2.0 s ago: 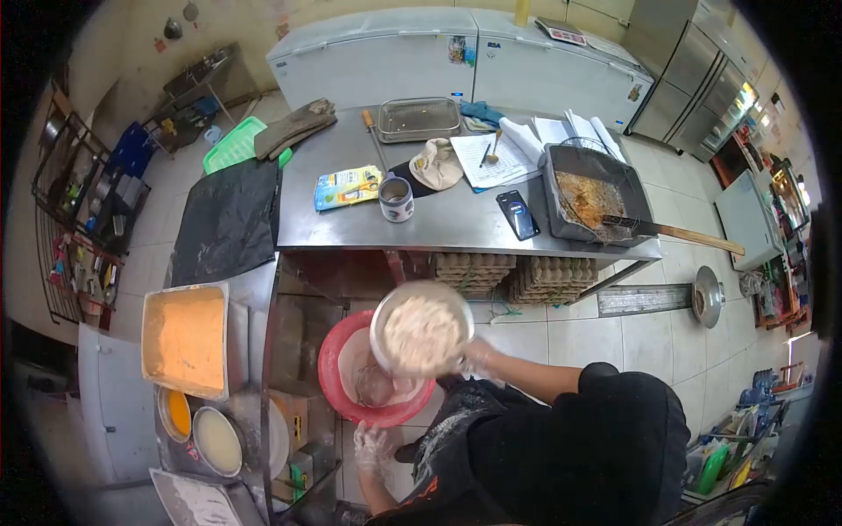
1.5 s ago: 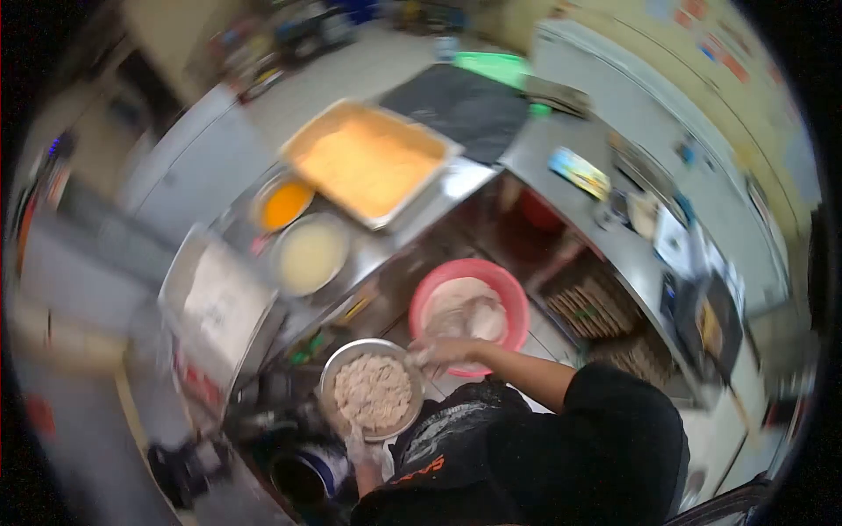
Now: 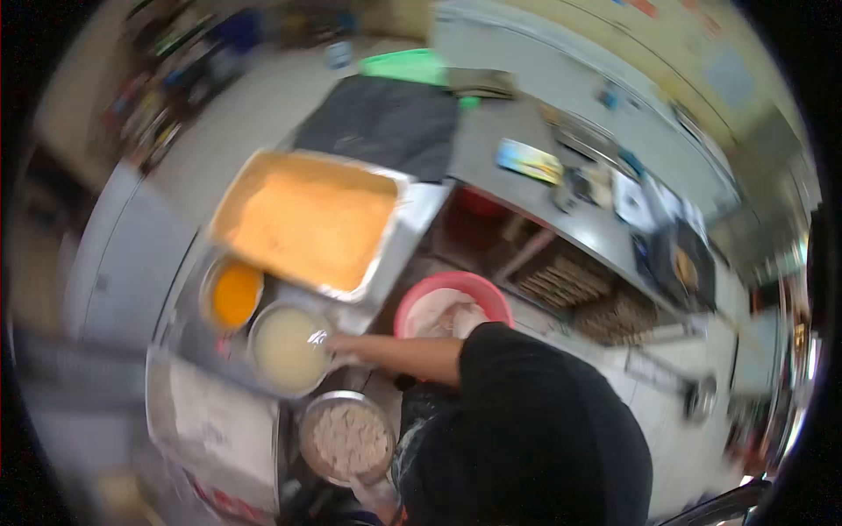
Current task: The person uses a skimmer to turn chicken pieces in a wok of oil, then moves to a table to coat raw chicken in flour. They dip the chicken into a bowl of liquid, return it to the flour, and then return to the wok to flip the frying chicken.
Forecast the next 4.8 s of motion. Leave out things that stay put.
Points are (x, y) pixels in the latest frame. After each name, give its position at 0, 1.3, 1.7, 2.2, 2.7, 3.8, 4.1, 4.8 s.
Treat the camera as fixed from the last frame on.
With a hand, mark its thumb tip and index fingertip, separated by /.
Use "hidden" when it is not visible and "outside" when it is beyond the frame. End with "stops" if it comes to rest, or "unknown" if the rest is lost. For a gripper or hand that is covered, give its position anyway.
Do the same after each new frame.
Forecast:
steel mixing bowl: (347, 438) (479, 420) (428, 453) (357, 466) (340, 446) (333, 430) (330, 425) (332, 419)
raw chicken pieces: (350, 438) (483, 416) (434, 451) (359, 468) (340, 448) (332, 432) (330, 428) (334, 424)
steel bowl of cloudy liquid: (289, 347) (294, 340) (294, 340) (290, 350) (292, 351) (295, 370) (294, 377) (294, 388)
left hand: (354, 447)/(350, 437) (480, 391)/(470, 384) (446, 482)/(434, 468) (366, 500)/(361, 489) (347, 484)/(346, 473) (331, 465)/(332, 454) (327, 456)/(328, 445) (330, 450)/(332, 438)
right hand: (322, 352)/(317, 347) (444, 328)/(434, 335) (390, 328)/(379, 333) (318, 354)/(315, 356) (325, 353)/(321, 352) (343, 366)/(333, 346) (345, 369)/(335, 348) (351, 367)/(338, 346)

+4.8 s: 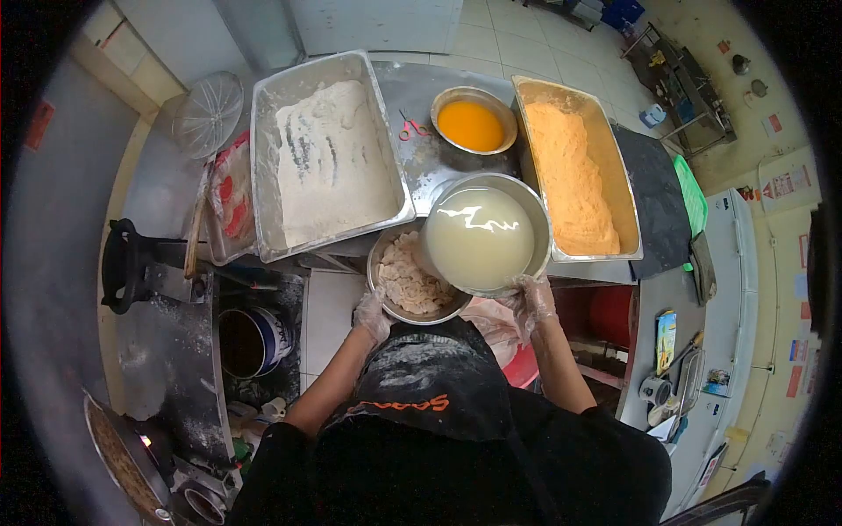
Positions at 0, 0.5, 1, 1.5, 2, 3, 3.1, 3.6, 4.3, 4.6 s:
steel mixing bowl: (417, 272) (418, 272) (409, 279) (323, 330) (202, 362) (183, 365) stops
raw chicken pieces: (412, 276) (414, 274) (406, 280) (324, 335) (204, 363) (192, 368) (188, 372) (190, 371) (186, 369) (193, 364)
steel bowl of cloudy liquid: (487, 234) (489, 227) (489, 212) (483, 210) stops
left hand: (382, 284)/(390, 279) (380, 285)/(388, 281) (370, 296)/(378, 288) (298, 367)/(305, 352) (199, 392)/(201, 387) stops
right hand: (516, 278)/(520, 256) (515, 271)/(515, 252) (513, 252)/(512, 240) (501, 245)/(500, 237) (305, 343)/(309, 327) (188, 347)/(183, 346) (181, 355)/(175, 357) (191, 371)/(179, 369) (192, 368)/(182, 363) (205, 361)/(193, 354)

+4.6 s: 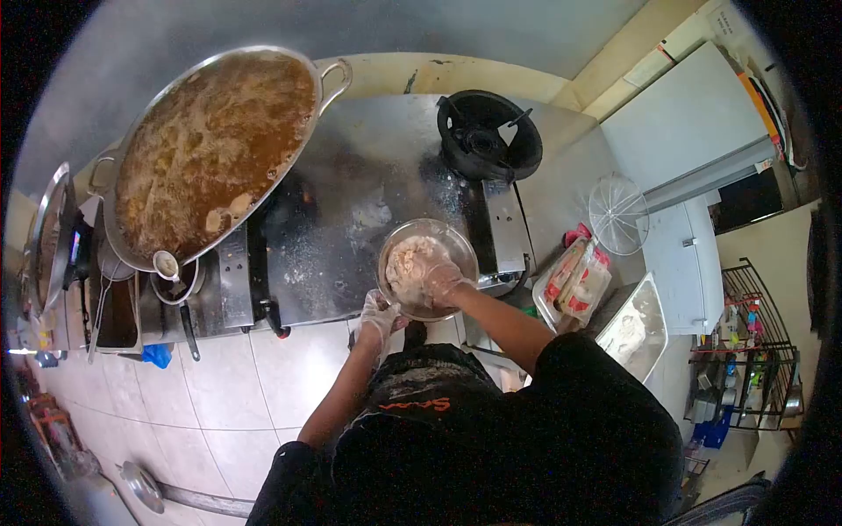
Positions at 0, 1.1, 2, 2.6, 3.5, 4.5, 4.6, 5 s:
steel mixing bowl: (428, 268) (433, 273) (536, 458) (527, 488) (511, 485) (541, 474) stops
raw chicken pieces: (416, 270) (428, 274) (530, 452) (521, 480) (510, 475) (536, 468) stops
left hand: (399, 307)/(390, 297) (426, 319)/(429, 312) (514, 457)/(513, 456) (513, 479)/(513, 480) (496, 470)/(495, 471) (525, 464)/(525, 463) stops
right hand: (419, 282)/(417, 256) (408, 280)/(407, 274) (521, 463)/(537, 449) (519, 471)/(524, 463) (506, 480)/(512, 473) (530, 476)/(546, 470) (535, 470)/(554, 464) (535, 474)/(535, 471)

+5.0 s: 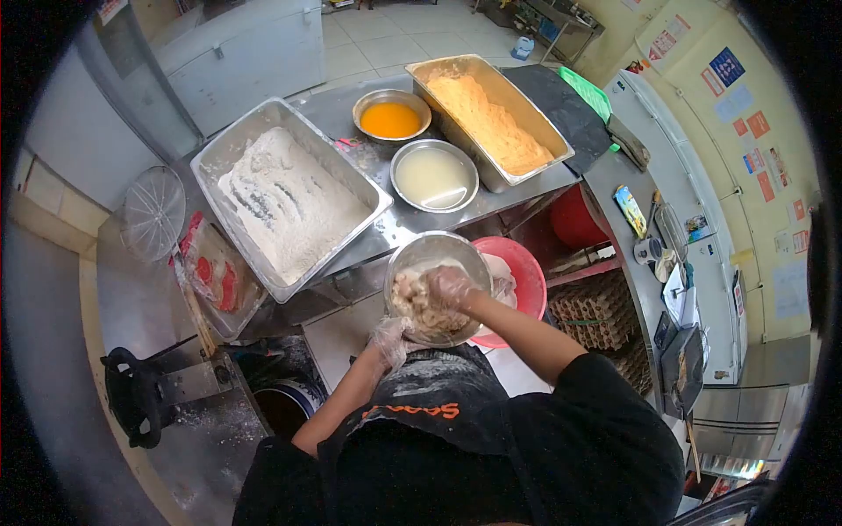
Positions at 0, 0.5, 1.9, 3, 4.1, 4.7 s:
steel mixing bowl: (437, 288) (448, 278) (445, 259) (432, 248) (432, 246) (402, 211)
raw chicken pieces: (426, 299) (434, 277) (429, 271) (422, 257) (422, 258) (395, 234)
left hand: (413, 323)/(419, 319) (421, 312)/(424, 308) (420, 298)/(423, 293) (413, 291)/(418, 279) (410, 289)/(416, 281) (385, 263)/(384, 255)
right hand: (434, 292)/(432, 288) (426, 291)/(427, 278) (438, 265)/(435, 258) (436, 254)/(418, 229) (437, 248)/(431, 233) (400, 224)/(389, 213)

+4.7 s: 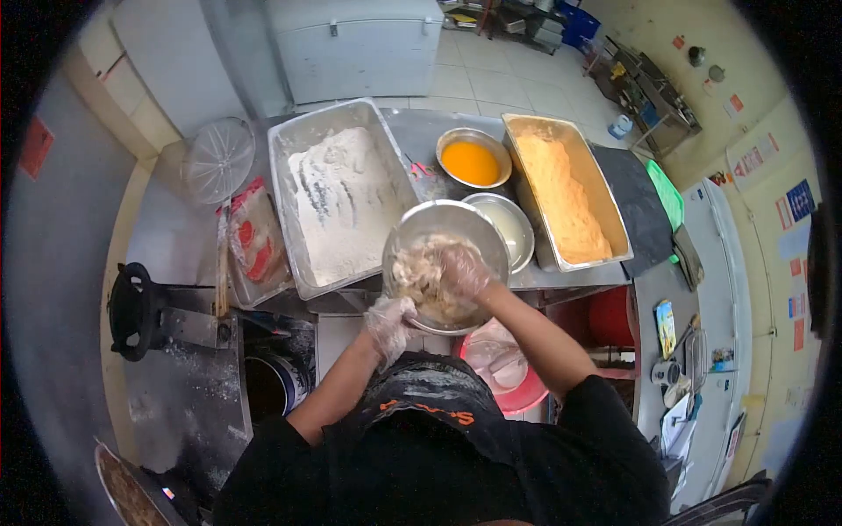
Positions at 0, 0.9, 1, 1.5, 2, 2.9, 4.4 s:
steel mixing bowl: (446, 266) (330, 194) (332, 196) (340, 192) (300, 204) (201, 408) hidden
raw chicken pieces: (434, 277) (331, 227) (337, 234) (346, 257) (358, 242) stops
left hand: (411, 308)/(414, 299) (295, 220)/(281, 185) (292, 225)/(284, 184) (300, 223)/(300, 179) (302, 245)/(263, 217) (241, 415)/(230, 418) (486, 378)/(492, 372)
right hand: (440, 274)/(434, 260) (333, 229)/(312, 210) (333, 231)/(318, 213) (347, 216)/(340, 210) (363, 228)/(360, 224) (516, 356)/(495, 356) (510, 376)/(517, 380)

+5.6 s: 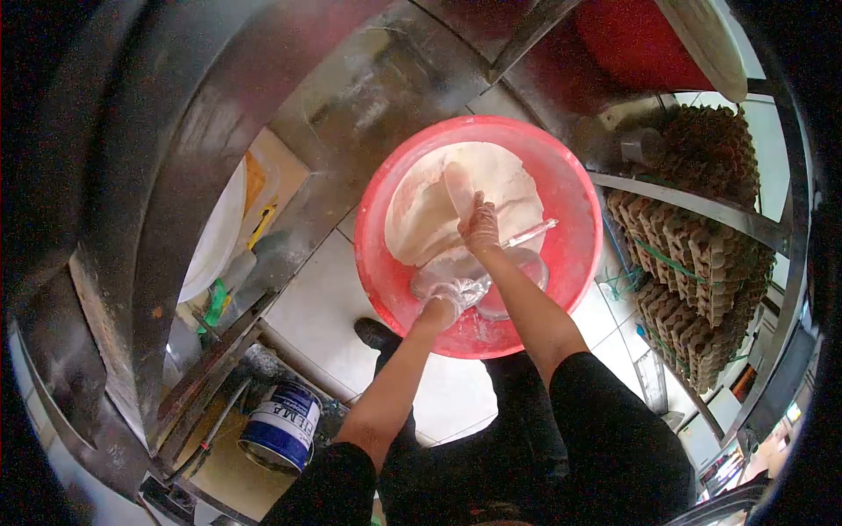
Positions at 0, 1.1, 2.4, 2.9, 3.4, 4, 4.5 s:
translucent plastic bowl: (460, 191) (467, 247) hidden hidden hidden outside hidden
left hand: (462, 293)/(484, 280) (483, 306)/(482, 283) (318, 498)/(325, 492) (311, 497)/(315, 488) (325, 499)/(327, 491) (253, 510)/(251, 500) (82, 474)/(76, 457)
right hand: (465, 222)/(481, 192) (449, 261)/(444, 240) unknown

